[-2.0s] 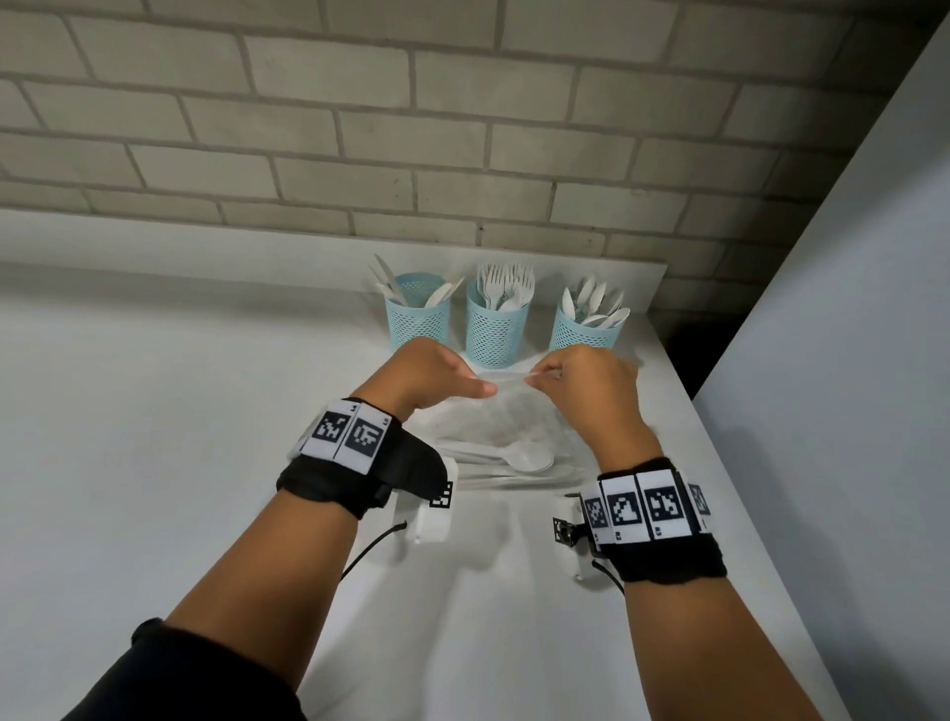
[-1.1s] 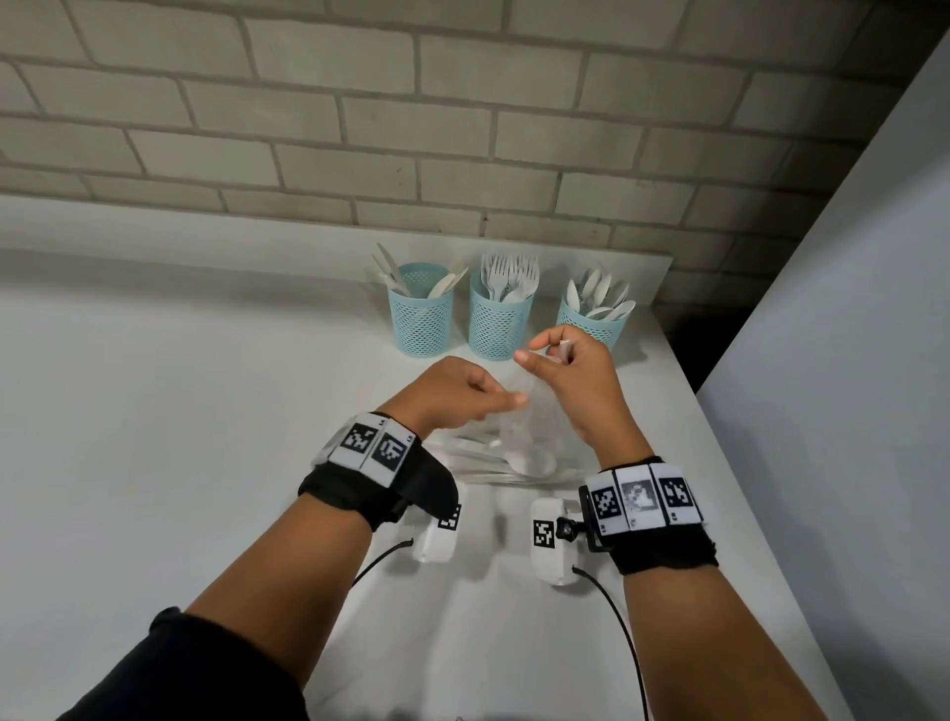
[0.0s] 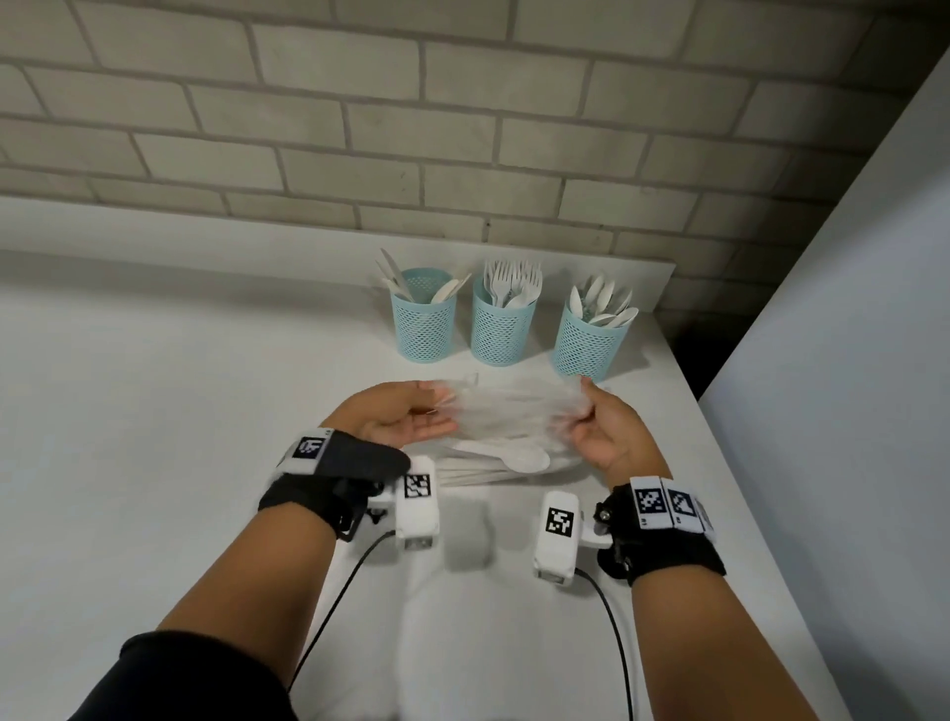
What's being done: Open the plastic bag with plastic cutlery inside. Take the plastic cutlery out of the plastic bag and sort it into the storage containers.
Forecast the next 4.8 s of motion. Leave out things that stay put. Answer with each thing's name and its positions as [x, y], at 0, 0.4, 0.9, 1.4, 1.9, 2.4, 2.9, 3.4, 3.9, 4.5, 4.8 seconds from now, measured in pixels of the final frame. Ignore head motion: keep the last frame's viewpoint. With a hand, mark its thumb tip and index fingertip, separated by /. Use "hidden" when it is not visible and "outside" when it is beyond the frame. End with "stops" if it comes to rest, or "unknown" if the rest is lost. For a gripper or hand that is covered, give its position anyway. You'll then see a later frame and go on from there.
clear plastic bag of cutlery: [505, 431] [507, 430] [507, 429] [495, 427] [499, 423] [488, 430] [490, 417] [504, 417] [521, 413] [520, 431] [515, 428]
left hand: [445, 394]/[449, 390] [463, 381]/[454, 369] [438, 396]/[437, 383] [428, 416]/[445, 374] [415, 404]/[428, 377] [444, 409]/[448, 403] [412, 416]/[434, 386] [463, 370]/[464, 357] [505, 432]/[494, 398] [520, 448]/[518, 390] [513, 422]/[485, 416]
right hand: [577, 374]/[565, 376] [542, 378]/[556, 402] [586, 390]/[575, 371] [558, 405]/[565, 400] [571, 400]/[567, 392] [515, 390]/[547, 371] [556, 391]/[542, 387] [541, 375]/[547, 345] [539, 359]/[544, 335] [550, 374]/[543, 352] [553, 369]/[549, 346]

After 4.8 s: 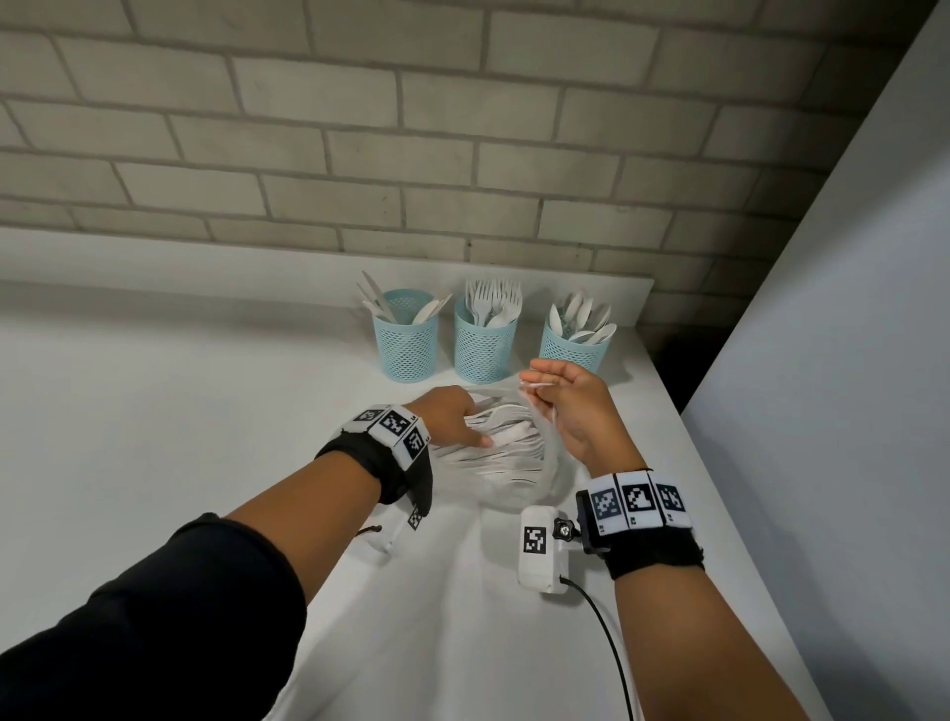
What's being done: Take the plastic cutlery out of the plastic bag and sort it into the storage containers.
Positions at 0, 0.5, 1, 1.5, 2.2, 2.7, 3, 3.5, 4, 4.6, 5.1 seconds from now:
white plastic spoons: hidden hidden hidden [502, 405] [488, 355] [498, 355] [496, 365] [548, 353] [611, 302] hidden hidden
white plastic spoons: hidden hidden hidden [487, 406] [460, 363] [462, 364] [459, 368] [451, 376] [460, 354] [476, 348] [481, 349]
white plastic fork: hidden hidden hidden hidden hidden hidden hidden [471, 375] [483, 347] [494, 347] [492, 358]
left hand: [495, 441]/[468, 436] [484, 422]/[471, 420] [486, 457]/[470, 427] [485, 424]/[444, 423] [477, 361]/[471, 376] [484, 361]/[483, 366] [485, 378]/[485, 375] [473, 378]/[480, 376] [485, 341]/[502, 353] [502, 349]/[515, 346] [509, 353]/[512, 353]
right hand: [534, 387]/[529, 364] [546, 380]/[546, 361] [539, 375]/[539, 355] [548, 378]/[548, 357] [556, 333]/[550, 312] [499, 341]/[504, 327] [507, 338]/[512, 331] [563, 329]/[563, 308] [614, 269]/[610, 271] [588, 287]/[585, 259] [495, 283]/[505, 298]

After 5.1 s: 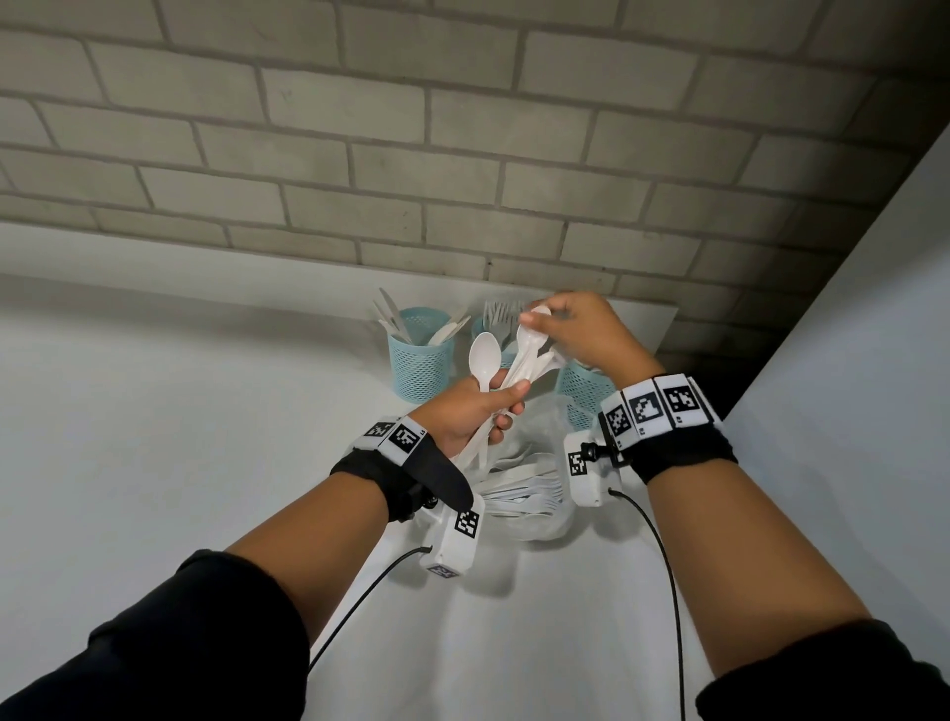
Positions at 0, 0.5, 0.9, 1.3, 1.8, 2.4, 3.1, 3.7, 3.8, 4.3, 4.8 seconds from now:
white plastic spoons: [499, 379] [499, 357] [499, 355] [578, 293] [652, 313] [641, 322] hidden hidden hidden hidden hidden
white plastic fork: [511, 389] [512, 395] [512, 397] [525, 385] [515, 372] [511, 373] [514, 365] [520, 357] [526, 355] [568, 303] [517, 330]
white plastic knives: [478, 439] [479, 438] [478, 437] [483, 410] [475, 409] [469, 411] [477, 412] [465, 413] [466, 411] [461, 403] [455, 400]
left hand: [529, 385]/[531, 385] [539, 389]/[534, 405] [536, 394]/[540, 406] [517, 386]/[532, 395] [505, 373]/[522, 383] [499, 377]/[516, 384] [504, 371]/[523, 376] [477, 345]/[512, 367] [472, 345]/[513, 367] [472, 364]/[494, 361] [467, 358]/[491, 354]
right hand: [518, 311]/[526, 326] [476, 348]/[486, 290] [487, 341]/[492, 282] [616, 255]/[626, 244] [694, 307]/[724, 273] [671, 307]/[662, 262] [585, 312]/[598, 292] [532, 316]/[531, 303] [542, 311]/[539, 302] [598, 270]/[592, 266] [539, 296]/[537, 301]

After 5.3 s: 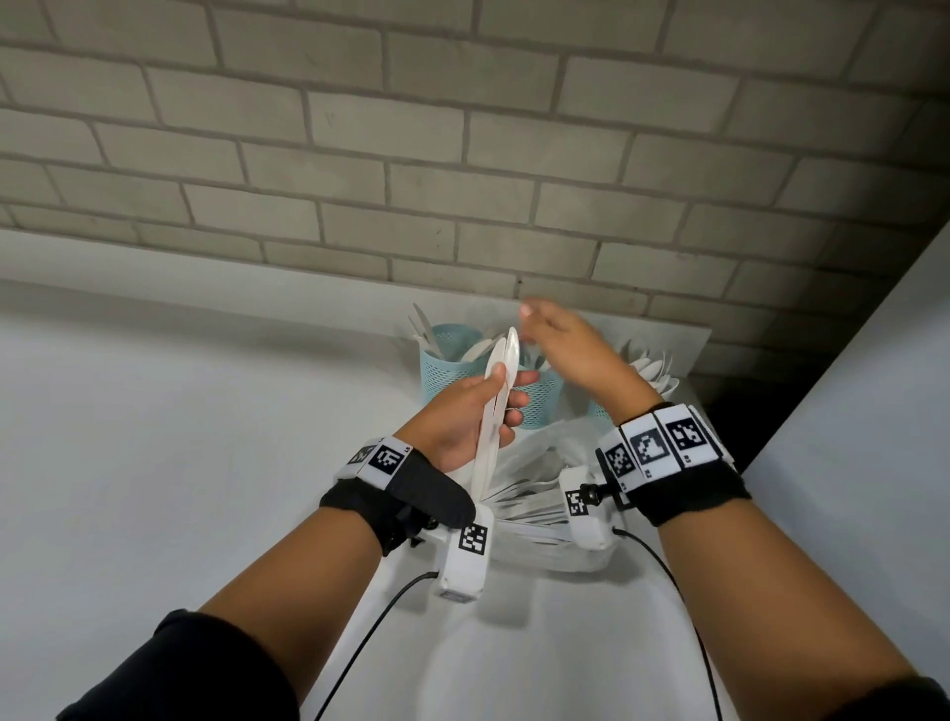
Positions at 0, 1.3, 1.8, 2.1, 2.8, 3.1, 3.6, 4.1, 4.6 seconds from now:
clear plastic bag of cutlery: [542, 501] [542, 501] [551, 511] [552, 512] [540, 521] [535, 522] [538, 521] stops
white plastic knives: [494, 412] [470, 351] [479, 346] stops
white plastic spoons: hidden hidden hidden hidden [533, 488] [531, 483] [530, 461] [513, 444] [524, 408]
white plastic knife: hidden hidden hidden hidden hidden [524, 468] [522, 462] [503, 442] [501, 421]
left hand: [503, 364]/[540, 377] [470, 459]/[495, 470] [520, 464]/[526, 454] [557, 503]/[528, 469] [532, 518]/[502, 502] [525, 477]/[491, 485] [536, 474]/[516, 478] [530, 436]/[534, 426] [519, 402]/[543, 409]
right hand: [520, 307]/[513, 302] [470, 324]/[476, 310] [559, 465]/[555, 462] [576, 469]/[577, 434] [581, 469]/[577, 467] [572, 468]/[570, 468] [574, 471]/[567, 471] [537, 417]/[533, 402] [515, 378]/[519, 351]

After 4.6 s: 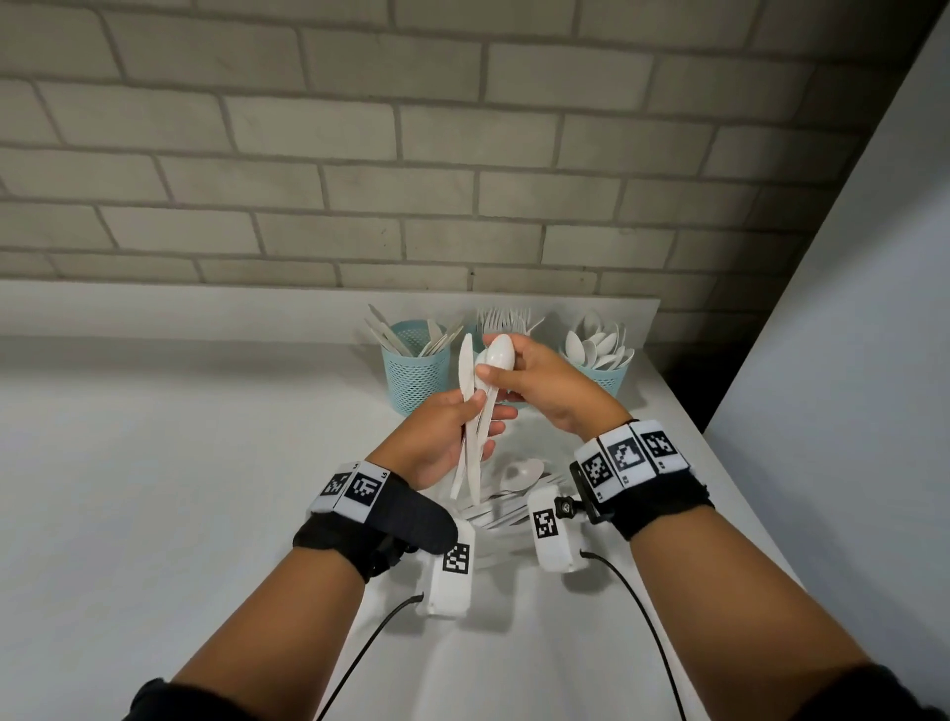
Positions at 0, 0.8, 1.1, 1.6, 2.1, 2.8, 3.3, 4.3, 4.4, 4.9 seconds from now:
white plastic spoons: [488, 395] [597, 222] [613, 280] hidden hidden hidden hidden hidden hidden hidden
white plastic knife: [468, 412] [433, 382] [486, 369] [490, 380] [502, 342] [392, 313] stops
white plastic spoons: hidden hidden hidden hidden hidden hidden hidden [488, 458] [489, 461] [495, 483]
left hand: [483, 390]/[507, 394] [431, 332]/[462, 341] [485, 323]/[521, 329] [493, 354]/[517, 348] [488, 364]/[506, 382] [511, 528]/[494, 476] [518, 528]/[492, 482] [517, 475]/[501, 445] [510, 481]/[499, 454] [512, 505]/[487, 484]
right hand: [476, 367]/[477, 340] [601, 180]/[625, 161] [610, 246]/[630, 230] [586, 311]/[587, 300] [508, 295]/[500, 293] [419, 312]/[418, 310] [523, 452]/[516, 446] [561, 429]/[534, 424] [558, 428]/[532, 425] [534, 452]/[521, 443]

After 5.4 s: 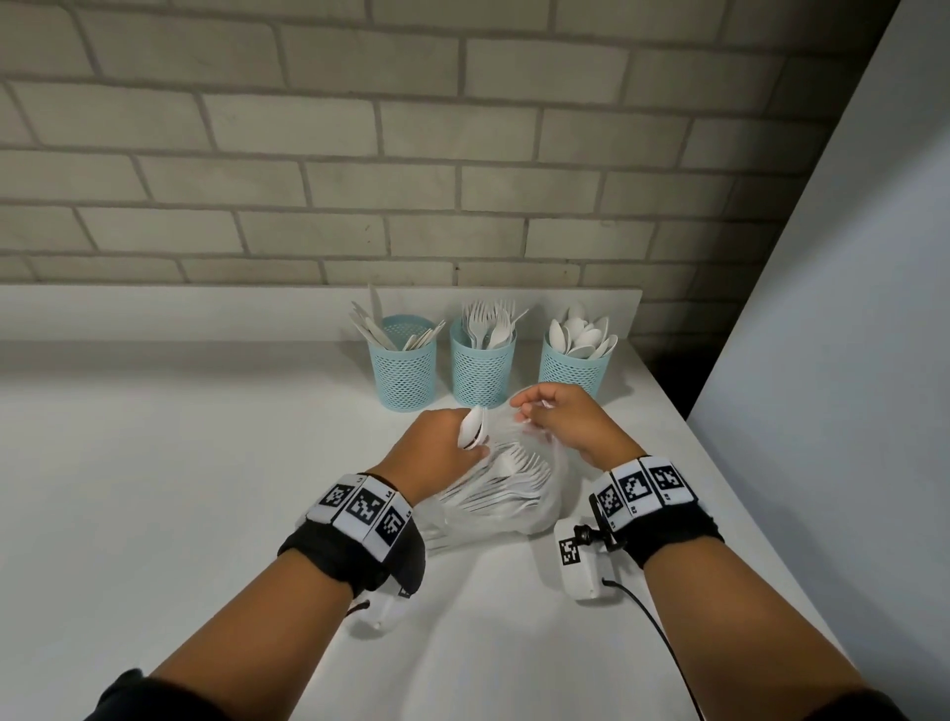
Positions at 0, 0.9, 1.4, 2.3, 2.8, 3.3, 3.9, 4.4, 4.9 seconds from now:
white plastic fork: hidden [477, 409] [471, 400] [498, 317] hidden hidden hidden hidden hidden
white plastic spoons: [466, 442] [468, 406] [456, 394] [443, 380] [442, 379] [462, 364] [485, 381] [627, 290] hidden
left hand: [494, 440]/[482, 428] [479, 403]/[499, 374] [457, 362]/[490, 384] [449, 357]/[464, 371] [449, 372]/[467, 366] [474, 350]/[487, 356] [490, 359]/[520, 388] [497, 439]/[490, 440] [499, 511]/[483, 461]
right hand: [524, 407]/[510, 404] [479, 363]/[460, 345] [473, 361]/[470, 345] [514, 262]/[503, 256] [477, 306]/[474, 307] [438, 334]/[444, 291] [472, 328]/[465, 316] [671, 238]/[663, 236] [566, 321]/[565, 300]

